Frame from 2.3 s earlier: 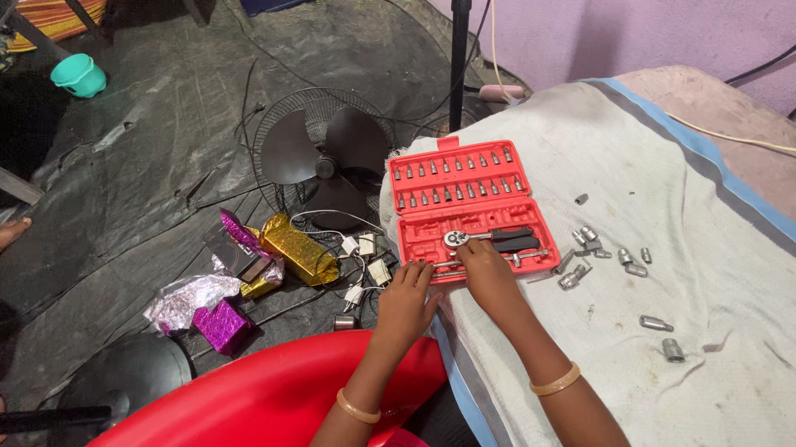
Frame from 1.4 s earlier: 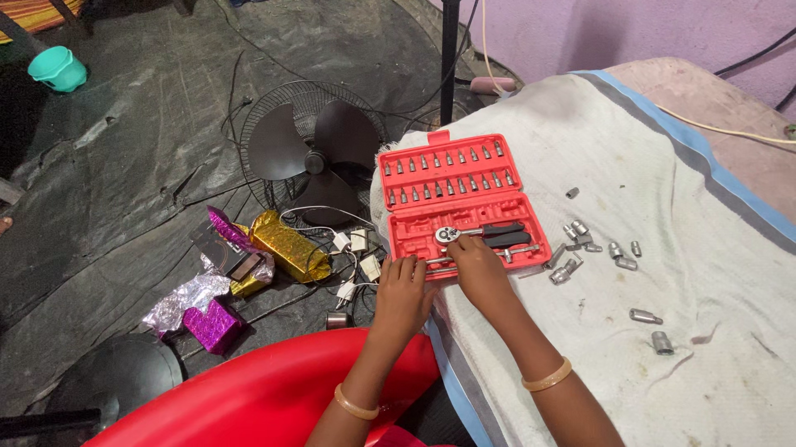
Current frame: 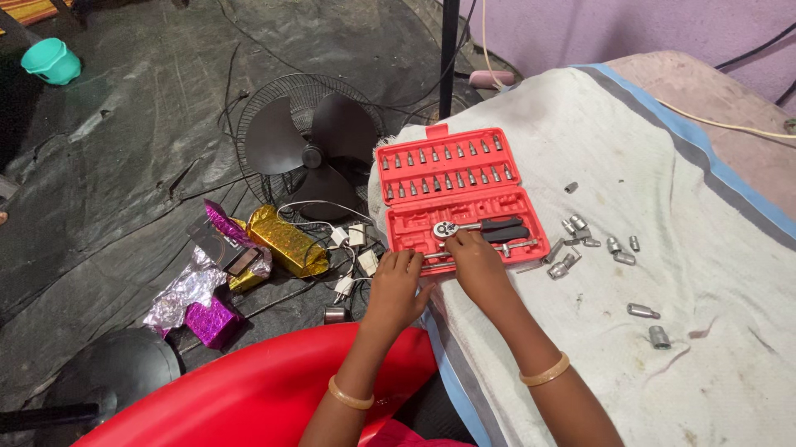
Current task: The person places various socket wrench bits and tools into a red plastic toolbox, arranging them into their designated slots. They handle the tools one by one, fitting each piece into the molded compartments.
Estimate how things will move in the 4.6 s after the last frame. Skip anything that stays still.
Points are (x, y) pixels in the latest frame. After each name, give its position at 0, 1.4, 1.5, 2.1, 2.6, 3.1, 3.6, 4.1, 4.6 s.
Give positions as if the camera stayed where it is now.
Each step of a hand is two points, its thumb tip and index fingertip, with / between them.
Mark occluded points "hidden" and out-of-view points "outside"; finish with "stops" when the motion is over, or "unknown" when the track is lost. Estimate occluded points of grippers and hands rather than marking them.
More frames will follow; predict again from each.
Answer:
left hand: (431, 288)/(421, 257) (432, 293)/(415, 259) (428, 290)/(414, 260) stops

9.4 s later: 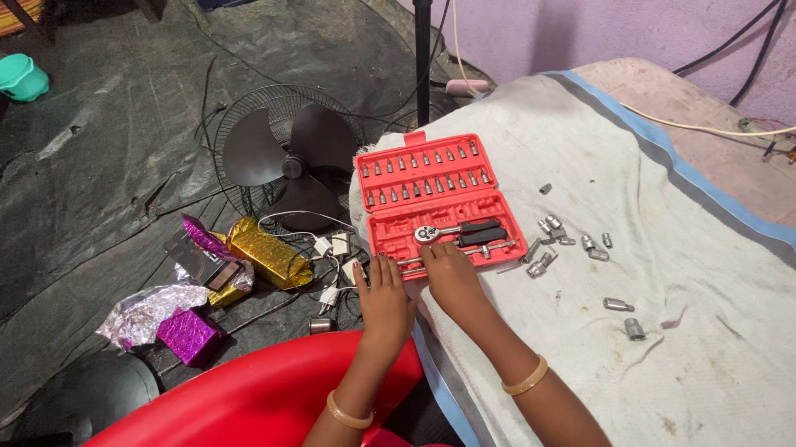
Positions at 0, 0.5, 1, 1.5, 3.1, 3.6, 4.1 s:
left hand: (415, 300)/(388, 258) (415, 294)/(388, 251) (417, 301)/(391, 259) (413, 301)/(392, 263) outside unknown

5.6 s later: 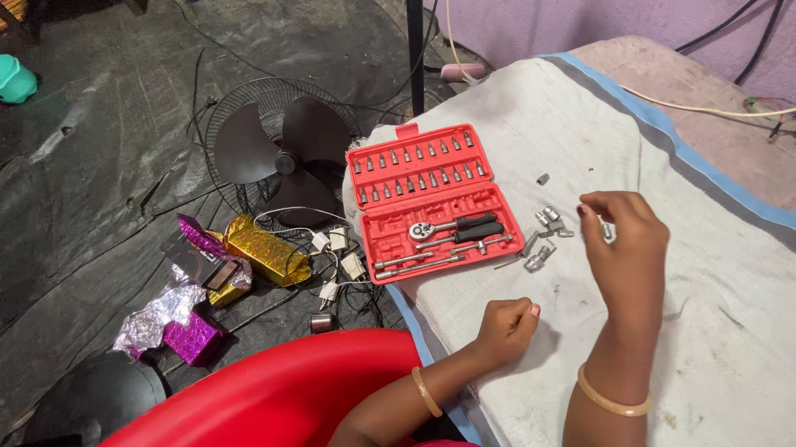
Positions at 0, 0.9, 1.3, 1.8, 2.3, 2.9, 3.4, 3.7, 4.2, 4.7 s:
small metal bit adapter: hidden hidden hidden (628, 284) (651, 310) (745, 351) (580, 243) (542, 224) hidden hidden
left hand: (537, 307)/(524, 326) (546, 323)/(541, 316) (553, 323)/(545, 312) (560, 323)/(562, 313) (552, 338)/(574, 315) (553, 334)/(568, 312) (541, 347)/(549, 316) (521, 346)/(530, 318) stops
right hand: (583, 210)/(586, 200) (612, 275)/(614, 270) (590, 287)/(596, 275) (611, 278)/(612, 274) (635, 308)/(633, 304) (732, 350)/(739, 341) (578, 242)/(572, 239) (543, 230)/(541, 221) unknown

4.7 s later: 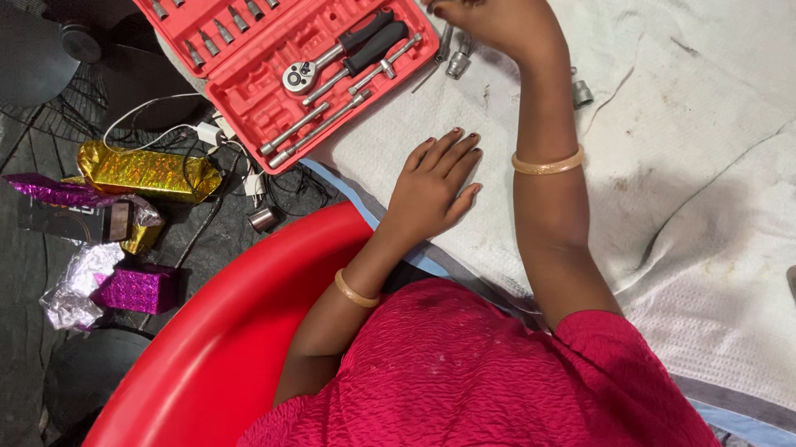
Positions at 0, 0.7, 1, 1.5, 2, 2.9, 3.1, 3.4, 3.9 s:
left hand: (476, 188)/(476, 151) (476, 188)/(476, 153) (476, 189)/(475, 154) (475, 187)/(474, 152) (472, 183)/(473, 153) (471, 184)/(473, 154) (467, 177)/(468, 150) (418, 123)/(371, 79) (420, 120)/(374, 70)
right hand: (436, 15)/(427, 12) (428, 44)/(433, 35) (424, 42)/(430, 38) (418, 44)/(429, 32) (422, 23)/(426, 24) (414, 24)/(410, 26) (415, 25)/(412, 25) (419, 31)/(410, 28) outside

